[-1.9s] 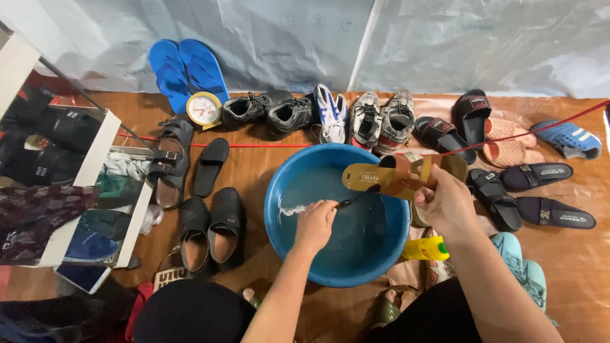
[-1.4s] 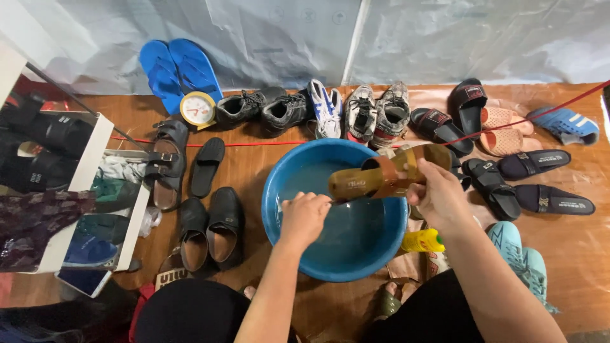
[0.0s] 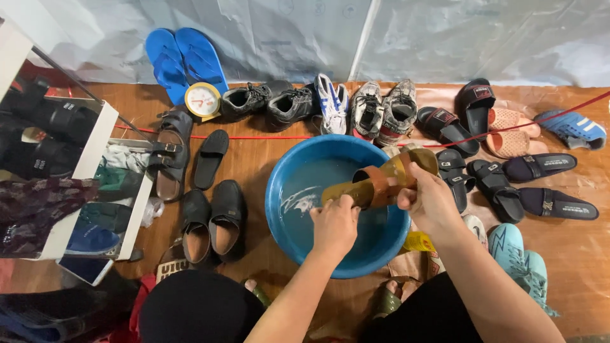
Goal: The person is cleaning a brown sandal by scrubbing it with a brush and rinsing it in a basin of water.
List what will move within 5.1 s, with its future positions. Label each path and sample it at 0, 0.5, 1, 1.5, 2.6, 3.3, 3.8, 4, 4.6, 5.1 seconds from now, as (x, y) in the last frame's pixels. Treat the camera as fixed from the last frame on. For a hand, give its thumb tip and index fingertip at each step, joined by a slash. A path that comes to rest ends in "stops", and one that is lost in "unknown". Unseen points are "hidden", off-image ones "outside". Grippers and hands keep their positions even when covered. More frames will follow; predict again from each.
brown sandal with tan and yellow straps: (381, 183) (388, 177) (404, 169) (403, 170) (404, 172) (399, 176) (400, 173) (407, 171) (409, 167) (400, 178)
small black scrubbing brush: hidden hidden (358, 204) (357, 202) (339, 192) (349, 201) (367, 210) (346, 202) (366, 215) (363, 212)
left hand: (355, 206)/(350, 217) (350, 208)/(345, 214) (353, 209)/(349, 214) (351, 214)/(351, 220) (334, 208)/(333, 213) (348, 215)/(349, 221) (361, 225)/(363, 233) (339, 219)/(345, 227) (359, 224)/(359, 229) (360, 216)/(357, 217)
right hand: (411, 160)/(402, 171) (418, 164)/(414, 167) (435, 162)/(433, 163) (436, 165)/(429, 163) (432, 167)/(428, 166) (426, 168)/(420, 166) (429, 165)/(424, 165) (438, 163)/(435, 167) (446, 162)/(441, 161) (437, 162)/(432, 167)

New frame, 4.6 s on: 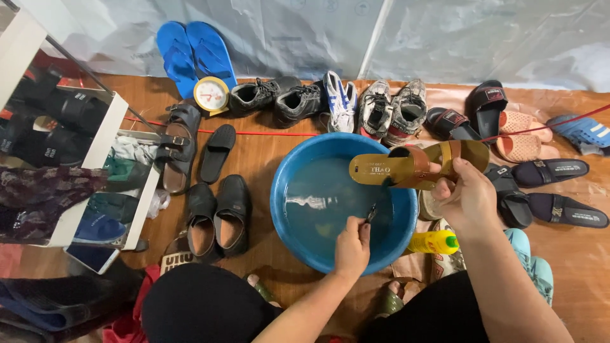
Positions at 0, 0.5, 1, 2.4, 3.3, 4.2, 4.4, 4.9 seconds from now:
brown sandal with tan and yellow straps: (418, 165) (408, 176) (413, 175) (409, 177) (414, 174) (407, 177) (405, 173) (365, 161)
small black scrubbing brush: (372, 212) (370, 209) (361, 216) (346, 213) (367, 208) (362, 208) (358, 204) (348, 192)
left hand: (365, 222)/(364, 227) (367, 213)/(364, 214) (366, 220)/(360, 222) (348, 207)/(355, 218) (370, 213)/(365, 212) (363, 209)/(351, 217) (362, 205)/(353, 214) (339, 178)/(341, 190)
right hand: (456, 161)/(451, 160) (447, 161)/(442, 166) (451, 159)/(446, 161) (435, 163)/(428, 164) (447, 158)/(442, 159) (442, 161)/(436, 158) (441, 156)/(433, 158) (387, 150)/(386, 145)

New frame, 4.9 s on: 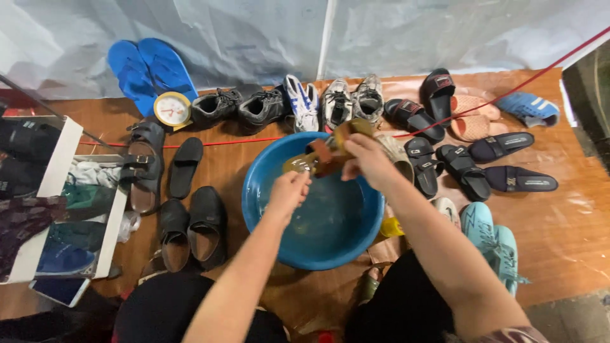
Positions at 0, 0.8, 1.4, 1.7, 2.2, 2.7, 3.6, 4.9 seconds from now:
brown sandal with tan and yellow straps: (329, 153) (325, 158) (324, 153) (329, 147) (318, 164) (318, 167) (310, 160) (323, 146)
small black scrubbing brush: (314, 184) (296, 167) (292, 177) (280, 166) (287, 172) (294, 172) (290, 173) (304, 168)
left hand: (305, 173)/(309, 183) (291, 172)/(281, 177) (282, 181)/(277, 176) (268, 178)/(259, 179) (278, 184)/(271, 197) (286, 173)/(281, 189) (287, 177)/(277, 193) (298, 173)/(295, 187)
right hand: (347, 140)/(347, 136) (343, 136)/(347, 131) (349, 131)/(342, 137) (355, 131)/(349, 133) (330, 159)/(330, 147) (329, 161)/(331, 154) (321, 146)/(322, 137) (339, 148)/(354, 129)

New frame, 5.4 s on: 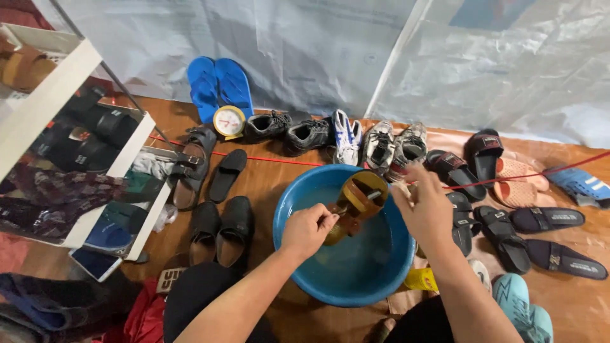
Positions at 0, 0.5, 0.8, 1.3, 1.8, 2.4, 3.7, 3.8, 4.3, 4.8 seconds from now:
brown sandal with tan and yellow straps: (354, 208) (358, 221) (359, 218) (371, 195) (366, 204) (366, 205) (368, 203) (367, 202) (369, 205) (363, 207)
small black scrubbing brush: (339, 213) (334, 215) (330, 215) (323, 205) (324, 207) (319, 202) (333, 220) (329, 208) (319, 214) (320, 209)
left hand: (335, 216)/(330, 221) (328, 217)/(320, 225) (325, 219)/(318, 231) (306, 217)/(298, 228) (312, 215)/(306, 213) (310, 206)/(302, 206) (322, 221)/(320, 219) (318, 215)/(318, 210) (305, 215)/(291, 230) (311, 211)/(304, 226)
right hand: (390, 186)/(405, 174) (388, 195)/(395, 195) (388, 190)/(400, 189) (424, 178)/(420, 185) (416, 181)/(415, 184) (413, 183)/(417, 188) (418, 180)/(415, 186) (415, 179)/(415, 187) (421, 183)/(417, 196) (411, 185)/(409, 194)

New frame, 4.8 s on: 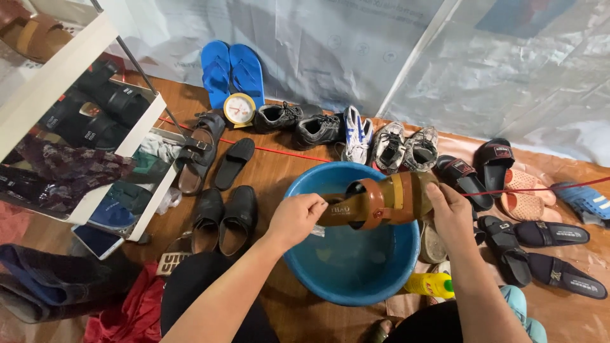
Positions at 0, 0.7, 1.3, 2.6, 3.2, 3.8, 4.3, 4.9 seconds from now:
brown sandal with tan and yellow straps: (376, 203) (386, 192) (384, 193) (378, 199) (381, 203) (390, 189) (380, 196) (378, 200)
small black scrubbing brush: (334, 201) (347, 212) (344, 214) (329, 200) (346, 209) (347, 205) (347, 216) (327, 206)
left hand: (325, 202)/(316, 217) (328, 213)/(327, 217) (327, 218)/(335, 212) (318, 200)/(307, 213) (335, 210)/(334, 207) (321, 199)/(322, 210) (338, 223)/(340, 218) (310, 209)/(307, 222)
right hand: (428, 185)/(424, 194) (445, 178)/(436, 191) (442, 176)/(437, 201) (431, 185)/(428, 190) (429, 184)/(431, 191) (453, 178)/(443, 195) (433, 183)/(432, 200) (425, 190)/(428, 200)

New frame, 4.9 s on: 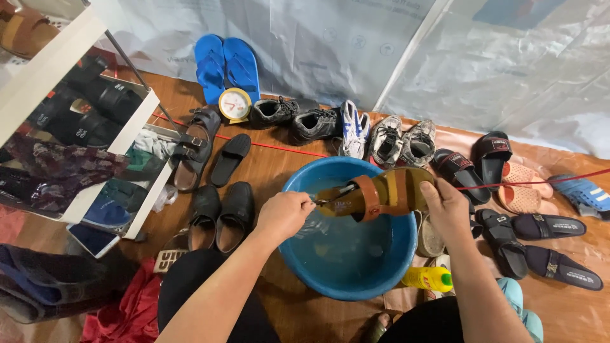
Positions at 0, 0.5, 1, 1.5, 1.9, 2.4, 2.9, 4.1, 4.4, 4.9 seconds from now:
brown sandal with tan and yellow straps: (375, 195) (369, 203) (365, 200) (365, 204) (375, 197) (373, 196) (380, 186) (377, 192) (383, 186) (383, 186)
small black scrubbing brush: (323, 202) (339, 206) (337, 195) (338, 200) (352, 205) (354, 206) (344, 191) (337, 189) (341, 189) (347, 196)
left hand: (306, 205)/(303, 218) (327, 207)/(322, 211) (333, 200)/(327, 199) (335, 202)/(328, 203) (347, 210)/(337, 212) (343, 197)/(342, 205) (318, 194)/(322, 200) (321, 188)/(320, 185) (322, 187)/(320, 186) (334, 198)/(334, 194)
right hand: (422, 185)/(426, 195) (421, 179)/(420, 195) (413, 182)/(410, 191) (413, 183)/(410, 192) (425, 174)/(421, 186) (424, 176)/(422, 182) (437, 173)/(429, 185) (429, 175)/(427, 183) (441, 173)/(438, 178) (443, 171)/(439, 177)

